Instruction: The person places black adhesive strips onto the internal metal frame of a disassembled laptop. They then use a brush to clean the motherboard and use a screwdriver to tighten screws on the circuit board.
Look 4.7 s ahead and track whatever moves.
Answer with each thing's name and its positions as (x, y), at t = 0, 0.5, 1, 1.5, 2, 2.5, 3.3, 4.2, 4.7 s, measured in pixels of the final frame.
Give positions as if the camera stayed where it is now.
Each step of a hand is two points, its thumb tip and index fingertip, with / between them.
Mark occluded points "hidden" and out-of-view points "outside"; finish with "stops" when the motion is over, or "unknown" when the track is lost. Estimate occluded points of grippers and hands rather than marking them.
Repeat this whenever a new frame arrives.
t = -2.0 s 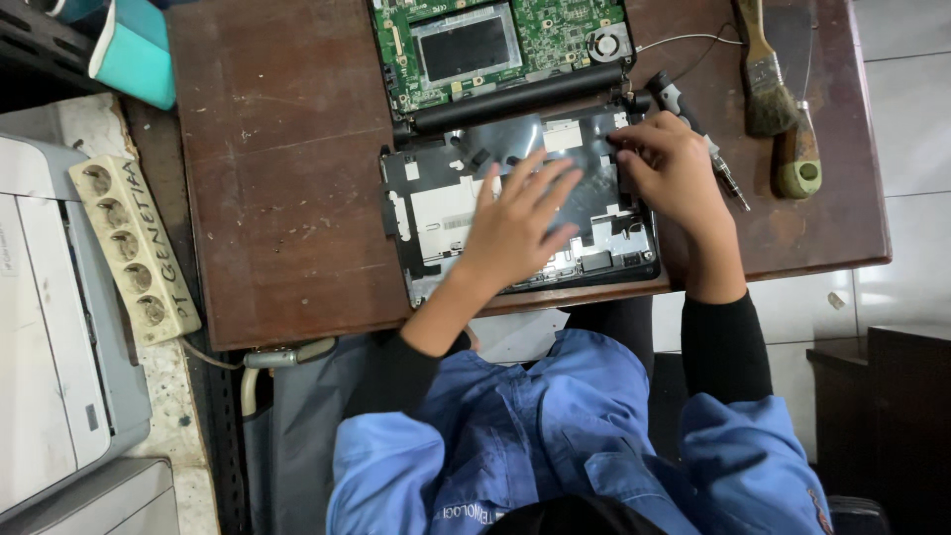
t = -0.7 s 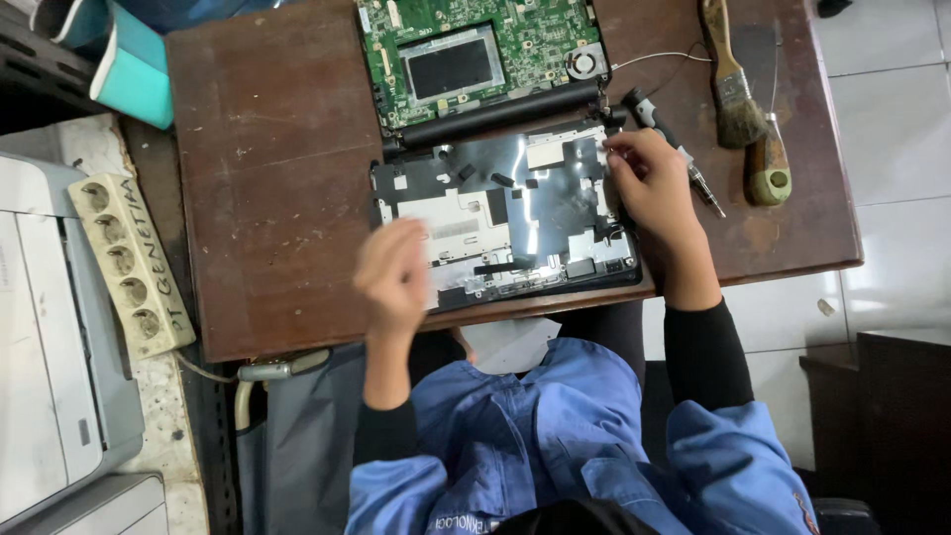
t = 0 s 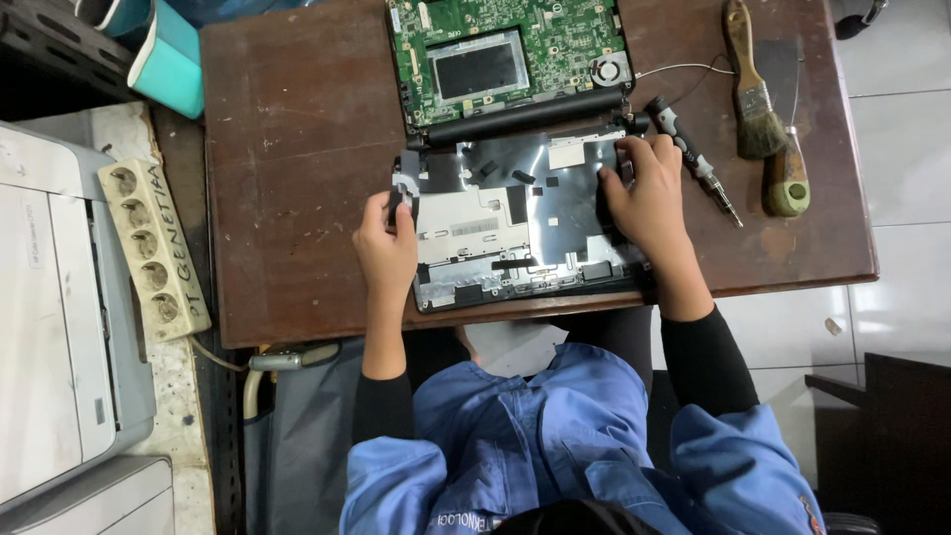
black plastic insulating sheet with cutouts: (538, 205) (536, 203) (517, 230) (499, 183) (448, 243) (498, 236) (505, 220) (512, 240) (511, 223)
left hand: (398, 207)/(400, 202) (396, 228)/(398, 211) (457, 277)/(470, 270) (511, 311)/(518, 302) (586, 333)/(570, 293) (592, 326)/(583, 289) (441, 244)/(409, 233) (426, 259)/(417, 246) (412, 231)/(404, 219)
right hand: (604, 178)/(619, 148) (588, 178)/(602, 147) (629, 179)/(606, 154) (645, 300)/(555, 255) (647, 225)/(638, 202) (630, 242)/(626, 243) (647, 192)/(649, 180) (653, 216)/(661, 201) (642, 195)/(647, 182)

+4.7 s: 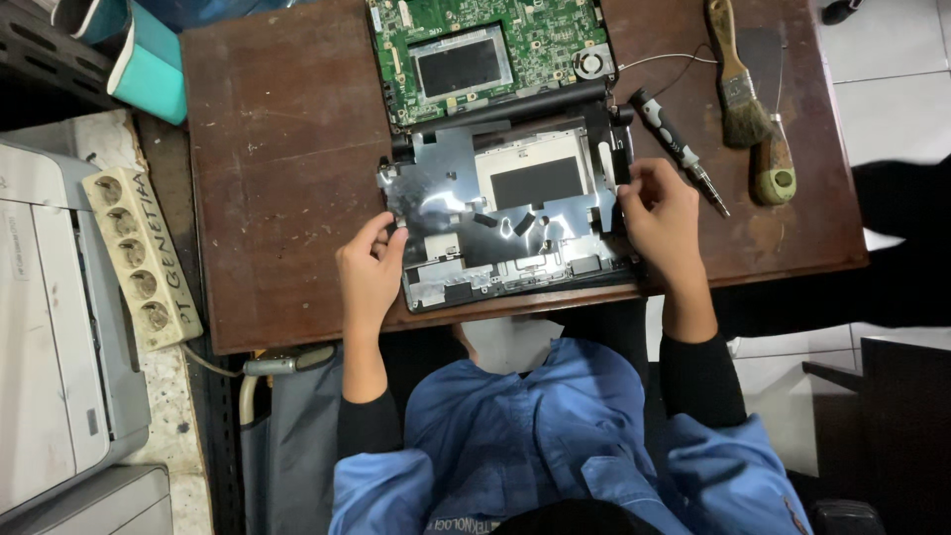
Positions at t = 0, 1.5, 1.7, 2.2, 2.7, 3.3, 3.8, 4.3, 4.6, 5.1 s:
black plastic insulating sheet with cutouts: (498, 220) (504, 230) (505, 232) (506, 242) (507, 248) (503, 231) (507, 245) (504, 247) (507, 235) (405, 219)
left hand: (399, 231)/(391, 219) (420, 250)/(411, 235) (415, 253)/(406, 238) (417, 260)/(407, 247) (417, 264)/(408, 251) (423, 269)/(417, 265) (406, 261)/(402, 251) (413, 252)/(410, 244) (420, 248)/(412, 238) (446, 288)/(415, 264)
right hand: (628, 188)/(632, 174) (637, 203)/(640, 174) (633, 207)/(635, 176) (625, 218)/(624, 191) (628, 219)/(628, 193) (646, 180)/(649, 155) (627, 217)/(619, 206) (630, 223)/(629, 215) (637, 224)/(642, 218) (645, 225)/(648, 190)

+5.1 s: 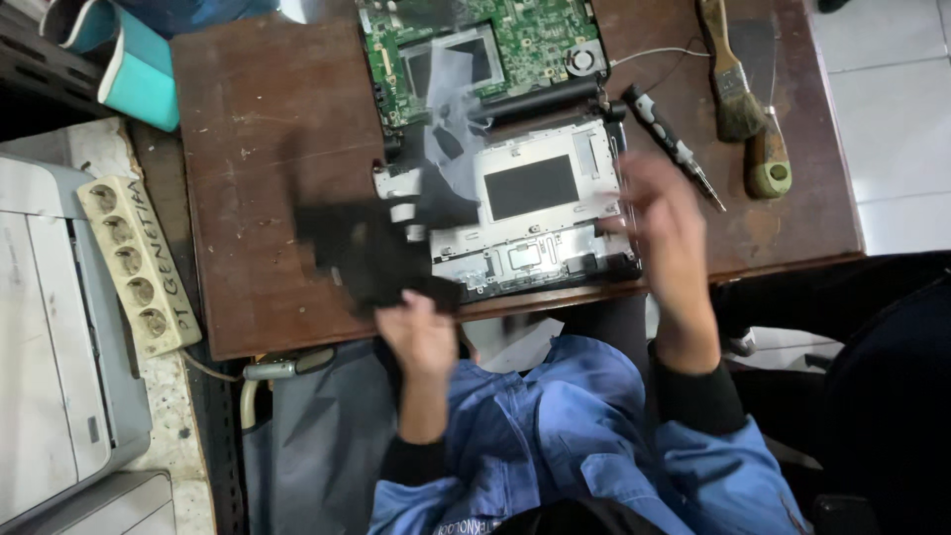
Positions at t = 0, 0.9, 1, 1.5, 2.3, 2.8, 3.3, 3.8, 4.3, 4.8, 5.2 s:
black plastic insulating sheet with cutouts: (398, 223) (521, 197) (521, 199) (520, 191) (514, 201) (518, 212) (519, 207) (517, 212) (515, 211) (518, 211) (549, 230)
left hand: (441, 291)/(408, 268) (517, 278)/(505, 231) (540, 284)/(531, 237) (571, 290)/(562, 240) (543, 263)/(554, 255) (562, 275)/(587, 259) (558, 272)/(586, 254) (567, 275)/(600, 260) (557, 287)/(578, 255) (403, 239)/(387, 233) (407, 251)/(399, 244)
right hand: (636, 224)/(638, 189) (614, 175)/(609, 163) (610, 171)/(599, 140) (611, 183)/(606, 150) (582, 179)/(571, 151) (605, 195)/(598, 166) (601, 188)/(593, 161) (608, 191)/(602, 164) (611, 188)/(605, 161) (615, 176)/(606, 147) (656, 187)/(631, 156)

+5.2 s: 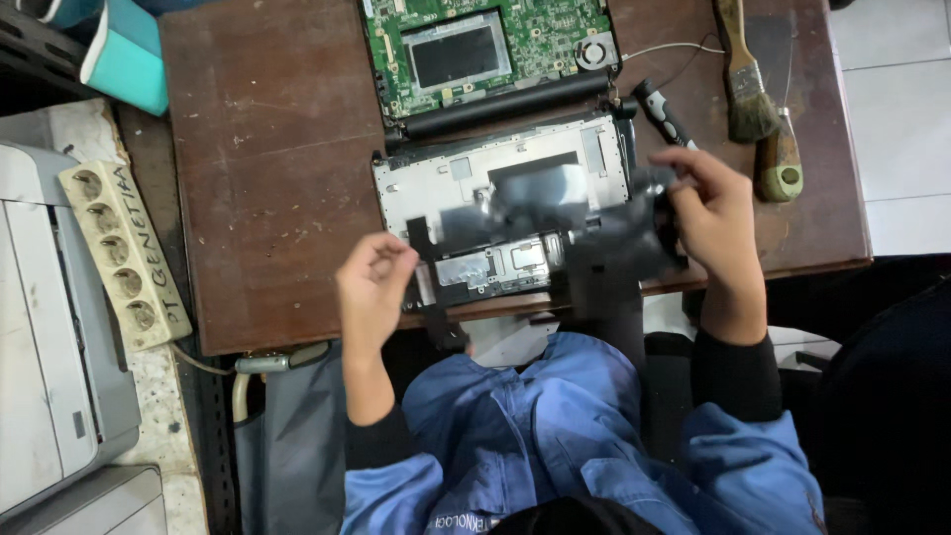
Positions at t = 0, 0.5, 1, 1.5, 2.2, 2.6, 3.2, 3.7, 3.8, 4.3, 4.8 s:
black plastic insulating sheet with cutouts: (557, 230) (527, 196) (527, 204) (525, 204) (530, 201) (529, 201) (528, 199) (529, 204) (528, 202) (605, 242) (517, 183)
left hand: (411, 249)/(403, 241) (379, 205)/(370, 202) (401, 213)/(393, 209) (400, 213)/(393, 211) (394, 210)/(394, 205) (393, 213)/(428, 209) (426, 239)/(397, 190) (420, 217)/(399, 181) (427, 215)/(426, 204) (589, 340)/(606, 334) (395, 197)/(393, 185)
right hand: (670, 190)/(646, 158) (599, 153)/(572, 147) (623, 163)/(594, 158) (624, 159)/(596, 154) (617, 155)/(613, 143) (602, 159)/(593, 164) (596, 195)/(605, 146) (589, 193)/(613, 137) (588, 195)/(619, 132) (627, 184)/(643, 150) (613, 143)/(614, 103)

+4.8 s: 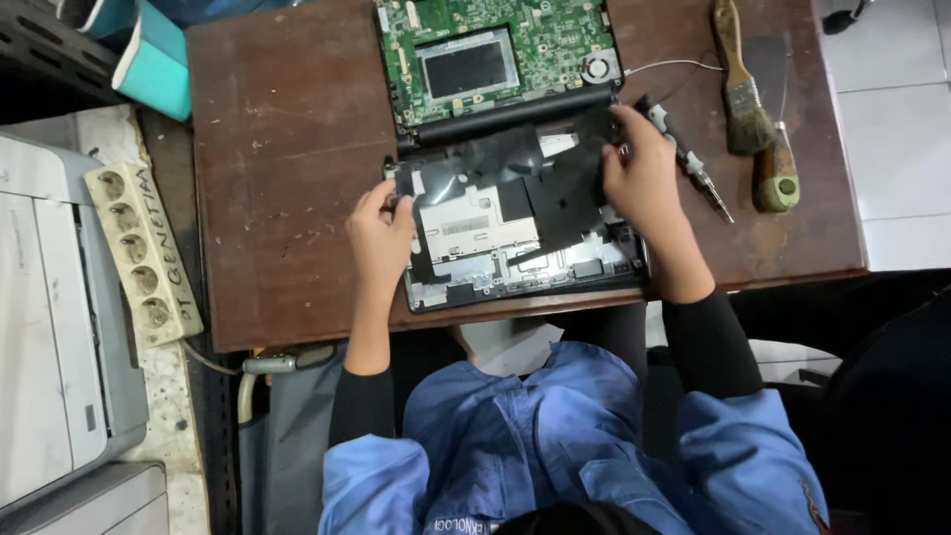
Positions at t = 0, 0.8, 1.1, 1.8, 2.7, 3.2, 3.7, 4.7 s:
black plastic insulating sheet with cutouts: (520, 186) (517, 201) (526, 202) stops
left hand: (403, 198)/(401, 186) (388, 212)/(390, 195) (389, 210)/(391, 196) (393, 210)/(397, 195) (403, 216)/(397, 194) (400, 218)/(387, 212) (400, 223)/(403, 214) (402, 110)/(382, 82)
right hand: (613, 148)/(614, 109) (603, 165)/(593, 137) (611, 161)/(608, 151) (610, 172)/(611, 162) (617, 180)/(614, 166) (616, 181)/(613, 165) (613, 180)/(603, 166) (604, 49)/(606, 42)

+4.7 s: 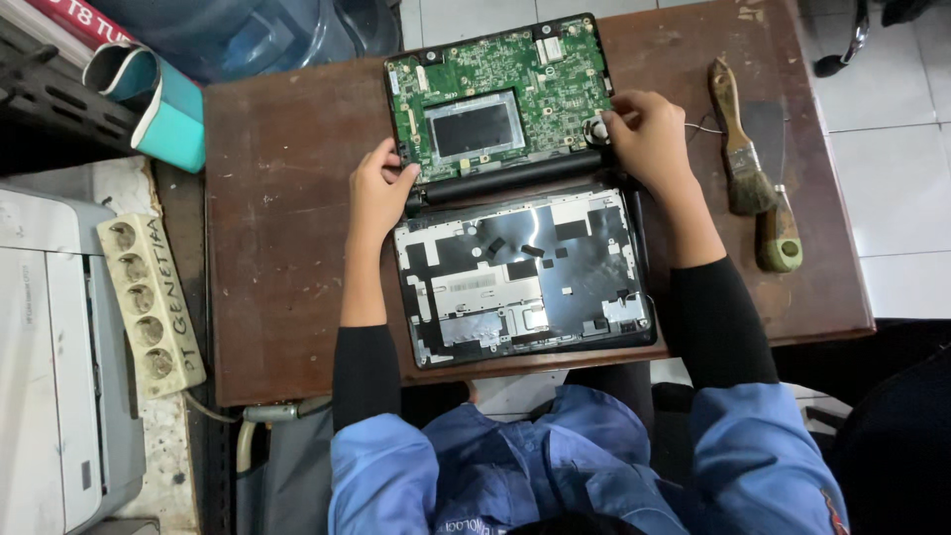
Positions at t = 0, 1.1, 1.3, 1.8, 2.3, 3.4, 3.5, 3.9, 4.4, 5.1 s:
left hand: (412, 168)/(393, 140) (431, 249)/(372, 230) (450, 276)/(398, 249) (427, 274)/(401, 260) (393, 275)/(386, 257) (403, 290)/(400, 266) (402, 287)/(401, 263) (410, 284)/(403, 263) (413, 276)/(399, 263) (552, 374)/(531, 349)
right hand: (609, 114)/(610, 107) (596, 171)/(586, 146) (601, 165)/(589, 146) (624, 179)/(617, 158) (637, 248)/(630, 238) (638, 241)/(647, 245) (639, 239)/(648, 243) (641, 240)/(647, 239) (634, 246)/(645, 241) (638, 163)/(639, 143)

